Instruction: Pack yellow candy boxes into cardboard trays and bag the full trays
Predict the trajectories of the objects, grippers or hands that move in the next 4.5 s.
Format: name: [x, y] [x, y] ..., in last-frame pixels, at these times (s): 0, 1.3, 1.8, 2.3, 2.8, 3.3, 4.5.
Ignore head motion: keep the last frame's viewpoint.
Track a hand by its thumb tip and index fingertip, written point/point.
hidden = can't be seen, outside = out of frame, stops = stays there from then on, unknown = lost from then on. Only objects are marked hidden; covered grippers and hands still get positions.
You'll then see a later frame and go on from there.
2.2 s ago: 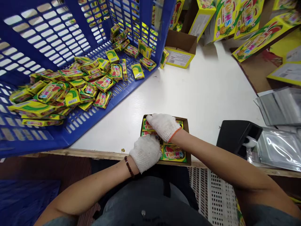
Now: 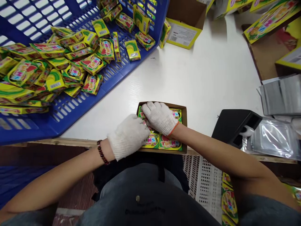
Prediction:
yellow candy box: [145, 112] [159, 104] [144, 112] [146, 114] [147, 115] [144, 114] [144, 114]
left hand: [145, 136]/[142, 137] [153, 127]/[151, 124] [153, 129]/[151, 123] [152, 130]/[152, 127] [151, 130]/[152, 130] [151, 130]/[150, 126] [150, 134]/[150, 132]
right hand: [147, 114]/[144, 109] [162, 106]/[162, 102] [153, 114]/[147, 109] [153, 115]/[146, 110] [157, 114]/[146, 113] [150, 113]/[145, 110] [150, 113]/[146, 111]

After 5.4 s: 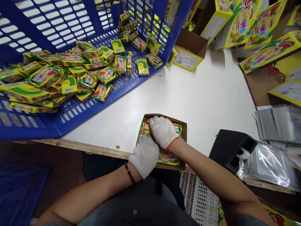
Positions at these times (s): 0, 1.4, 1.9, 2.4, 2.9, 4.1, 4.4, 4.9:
yellow candy box: [149, 124] [174, 111] [146, 104] stops
yellow candy box: hidden hidden hidden hidden [175, 114] [147, 151] stops
left hand: [154, 146]/[152, 141] [154, 146]/[153, 143] [156, 148]/[153, 145] [154, 164]/[153, 157] [155, 162]/[157, 156] [137, 140]/[140, 133] [136, 140]/[138, 138] [137, 141]/[141, 138]
right hand: [154, 126]/[152, 123] [171, 118]/[166, 113] [164, 110]/[157, 103] [146, 134]/[147, 131] [178, 109]/[171, 110] [151, 134]/[147, 128] [151, 134]/[148, 126] [153, 129]/[150, 126]

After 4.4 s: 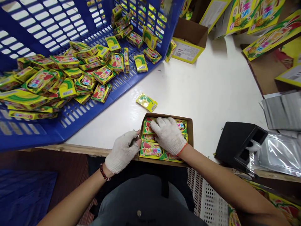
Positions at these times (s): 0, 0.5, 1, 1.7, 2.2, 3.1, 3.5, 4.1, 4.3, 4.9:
yellow candy box: [146, 102] [146, 102] [146, 102] [146, 102] [146, 102] [146, 102] [146, 102] [146, 109] [145, 110] [145, 107]
left hand: [140, 140]/[142, 137] [140, 141]/[145, 137] [165, 155]/[160, 148] [160, 126]/[159, 121] [159, 152]/[157, 149] [152, 137]/[155, 138] [156, 150]/[155, 148] [131, 124]/[134, 119] [107, 104]/[101, 98] [111, 95]/[102, 91]
right hand: [154, 132]/[150, 124] [156, 127]/[153, 124] [163, 126]/[155, 109] [174, 120]/[173, 118] [166, 125]/[164, 125] [174, 118]/[172, 121] [174, 116]/[173, 121] [140, 108]/[142, 95] [132, 101]/[131, 92] [139, 104]/[136, 99]

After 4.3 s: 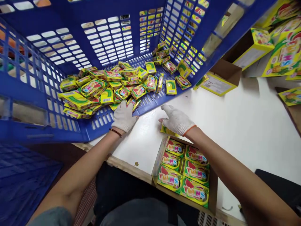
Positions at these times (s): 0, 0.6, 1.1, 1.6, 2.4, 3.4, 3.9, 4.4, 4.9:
open cardboard tray of candy boxes: [185, 173] [185, 173] [185, 173] [190, 168] [185, 164] [186, 163] [185, 163] [186, 164] [189, 166]
yellow candy box: [169, 179] [169, 179] [169, 174] [201, 155] [201, 154] [197, 152] [196, 151] [195, 150] [194, 149]
yellow candy box with watermelon print: [132, 104] [137, 103] stops
left hand: [136, 115]/[132, 109] [142, 109]/[136, 104] [164, 139]/[163, 139] [166, 157]/[166, 161] [168, 178]/[173, 171] [173, 174]/[172, 167] [177, 165]/[175, 158] [175, 159]/[173, 159] [165, 182]/[164, 179]
right hand: [160, 119]/[160, 110] [171, 125]/[167, 120] [173, 176]/[173, 172] [207, 157]/[205, 159] [209, 156]/[201, 151] [208, 155]/[200, 149] [208, 155]/[200, 149] [208, 155]/[200, 150] [204, 164]/[201, 152]

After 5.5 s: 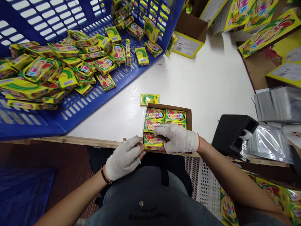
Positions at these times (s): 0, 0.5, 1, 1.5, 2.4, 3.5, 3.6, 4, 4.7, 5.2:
open cardboard tray of candy boxes: [167, 129] [168, 129] [172, 128] [173, 129] [171, 131] [174, 134] [174, 134] [174, 134] [174, 134] [172, 130]
yellow candy box: [150, 99] [150, 99] [150, 99] [150, 99] [150, 99] [145, 109] [146, 113] [149, 118] [156, 123] [156, 126]
left hand: [141, 152]/[145, 149] [154, 147]/[153, 146] [159, 145]/[159, 144] [159, 147]/[159, 148] [114, 98]/[112, 94] [144, 118]/[146, 102] [144, 123]/[146, 106] [145, 130]/[150, 113] [156, 119]/[153, 123] [149, 130]/[149, 120]
right hand: [159, 149]/[155, 140] [157, 147]/[156, 140] [167, 150]/[162, 139] [170, 142]/[167, 145] [161, 146]/[158, 146] [163, 115]/[155, 107] [162, 118]/[155, 107] [165, 126]/[152, 120] [164, 119]/[161, 121] [157, 136]/[158, 137]

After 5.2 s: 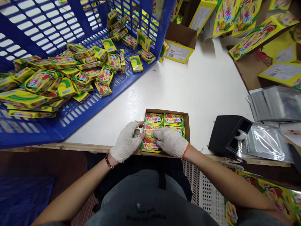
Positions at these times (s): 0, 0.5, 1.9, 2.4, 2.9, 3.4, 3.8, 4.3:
left hand: [144, 134]/[144, 124] [148, 136]/[151, 135] [151, 145]/[151, 142] [152, 143]/[154, 142] [156, 146]/[153, 139] [162, 141]/[161, 138] [155, 135]/[154, 138] [138, 120]/[138, 123]
right hand: [153, 140]/[155, 141] [155, 137]/[155, 137] [169, 145]/[162, 136] [173, 145]/[164, 137] [177, 145]/[169, 141] [173, 144]/[166, 138] [174, 143]/[168, 138] [154, 144]/[156, 145]

